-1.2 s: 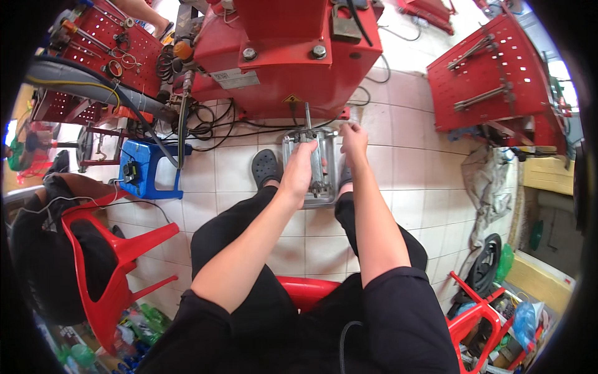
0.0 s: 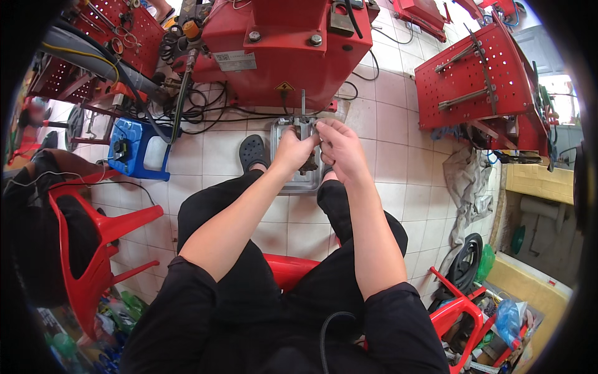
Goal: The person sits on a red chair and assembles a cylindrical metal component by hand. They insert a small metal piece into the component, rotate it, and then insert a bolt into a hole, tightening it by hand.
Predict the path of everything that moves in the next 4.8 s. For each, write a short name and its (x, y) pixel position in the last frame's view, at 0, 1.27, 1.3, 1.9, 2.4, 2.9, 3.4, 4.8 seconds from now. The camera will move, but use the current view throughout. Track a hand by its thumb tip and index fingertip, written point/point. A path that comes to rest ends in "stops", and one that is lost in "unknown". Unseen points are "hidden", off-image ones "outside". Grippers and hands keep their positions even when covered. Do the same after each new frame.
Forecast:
small metal bolt: hidden (333, 148) (333, 148) (334, 137) (323, 131) (322, 133) hidden (315, 122)
right hand: (323, 123)/(321, 126) (324, 132)/(320, 126) (327, 131)/(322, 123) (337, 128)/(337, 113) (333, 122)/(324, 115) (332, 124)/(328, 119) (326, 134)/(321, 123) (326, 128)/(324, 124)

